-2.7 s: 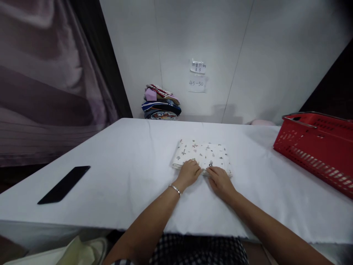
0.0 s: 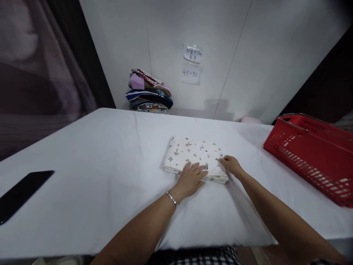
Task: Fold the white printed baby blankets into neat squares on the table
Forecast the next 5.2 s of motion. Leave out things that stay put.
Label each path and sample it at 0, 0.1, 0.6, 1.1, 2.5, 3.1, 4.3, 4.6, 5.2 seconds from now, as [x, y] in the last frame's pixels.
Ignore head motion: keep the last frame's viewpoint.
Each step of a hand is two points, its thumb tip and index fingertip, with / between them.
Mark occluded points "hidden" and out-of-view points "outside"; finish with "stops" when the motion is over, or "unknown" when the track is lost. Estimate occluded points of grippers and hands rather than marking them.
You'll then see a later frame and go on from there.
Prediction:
folded white printed baby blanket: [195, 158] [196, 159] [195, 155] [196, 159] [197, 160] [199, 165] [203, 159] [202, 158] [201, 157]
left hand: [204, 183]/[209, 173] [203, 183]/[208, 174] [204, 183]/[205, 178] [186, 173]/[184, 172] [170, 171]/[172, 167] [178, 181]/[177, 181] [169, 159]/[173, 155] stops
right hand: [220, 160]/[223, 165] [221, 161]/[223, 167] [201, 170]/[198, 163] [199, 174]/[197, 164] [197, 179]/[197, 164] [207, 183]/[203, 170] [197, 192]/[191, 180] stops

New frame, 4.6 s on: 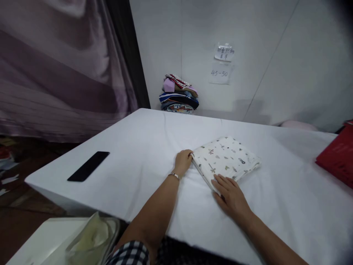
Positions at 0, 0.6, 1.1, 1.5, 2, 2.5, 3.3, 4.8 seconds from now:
folded white printed baby blanket: [225, 160] [224, 159] [223, 156] [221, 158] [219, 157] [220, 157] [219, 156] [218, 152]
left hand: [190, 156]/[195, 152] [190, 155]/[196, 151] [189, 156]/[196, 150] [221, 179]/[227, 171] [229, 195]/[236, 183] [228, 194]/[235, 184] [227, 193]/[235, 183] [196, 169]/[209, 167]
right hand: [216, 193]/[211, 181] [216, 193]/[211, 179] [219, 187]/[215, 174] [258, 167]/[256, 164] [258, 154]/[257, 158] [258, 155]/[259, 159] [257, 156]/[256, 158] [253, 166]/[249, 162]

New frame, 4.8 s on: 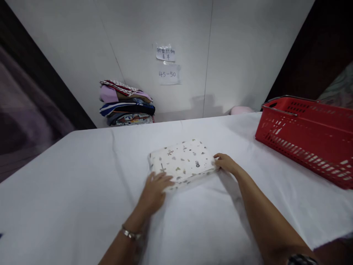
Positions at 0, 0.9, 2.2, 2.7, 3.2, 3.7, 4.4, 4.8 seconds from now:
left hand: [161, 196]/[176, 186] [209, 187]/[211, 176] [207, 186]/[211, 178] [207, 186]/[211, 178] [206, 186]/[211, 178] [206, 186]/[210, 178] [209, 188]/[212, 180] [216, 194]/[217, 179]
right hand: [216, 164]/[213, 160] [215, 161]/[217, 163] [210, 164]/[213, 167] [210, 163]/[212, 163] [207, 162]/[211, 166] [209, 162]/[212, 166] [212, 158]/[211, 162] [213, 154]/[210, 155]

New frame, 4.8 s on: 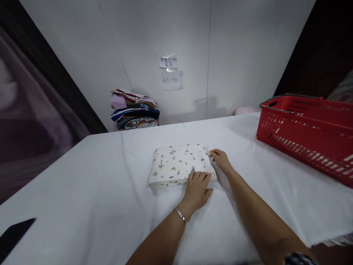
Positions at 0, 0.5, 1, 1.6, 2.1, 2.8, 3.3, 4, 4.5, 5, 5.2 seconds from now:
left hand: [212, 189]/[214, 175] [212, 189]/[214, 176] [211, 188]/[213, 176] [211, 188]/[214, 176] [211, 188]/[213, 177] [210, 189]/[212, 180] [180, 183]/[184, 180] [179, 182]/[180, 179] [179, 181]/[180, 182] [181, 182]/[183, 179] [182, 182]/[183, 180]
right hand: [211, 152]/[209, 154] [202, 151]/[205, 153] [203, 150]/[205, 153] [204, 150]/[206, 154] [204, 150]/[205, 154] [206, 158]/[206, 156] [203, 173]/[201, 174] [195, 179]/[193, 178] [196, 179]/[195, 181] stops

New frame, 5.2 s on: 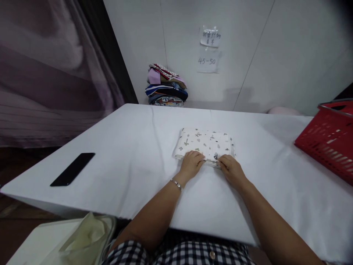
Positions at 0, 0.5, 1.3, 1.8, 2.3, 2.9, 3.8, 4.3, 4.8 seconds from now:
left hand: [204, 161]/[205, 159] [204, 159]/[206, 157] [206, 159]/[207, 161] [205, 159]/[205, 162] [204, 160]/[206, 161] [204, 162]/[206, 158] [191, 160]/[193, 158] [207, 166]/[211, 157] [212, 171]/[217, 161]
right hand: [219, 161]/[216, 164] [218, 161]/[217, 164] [218, 161]/[217, 164] [216, 165]/[214, 162] [219, 162]/[215, 162] [217, 165]/[215, 161] [220, 164]/[213, 160] [218, 164]/[211, 161] [239, 155]/[237, 156]

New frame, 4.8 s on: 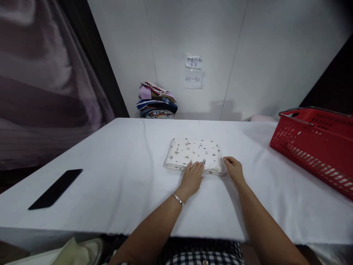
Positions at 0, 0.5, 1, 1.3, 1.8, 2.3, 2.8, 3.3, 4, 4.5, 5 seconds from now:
left hand: [202, 177]/[206, 166] [202, 176]/[206, 167] [213, 176]/[216, 166] [216, 178]/[219, 169] stops
right hand: [224, 159]/[223, 160] [220, 162]/[223, 165] [220, 163]/[223, 167] [221, 163]/[223, 167] [221, 162]/[222, 165] [220, 162]/[221, 165] [222, 164]/[223, 168] [221, 163]/[223, 165] [221, 163]/[223, 164] [220, 163]/[222, 166] [220, 163]/[222, 168]

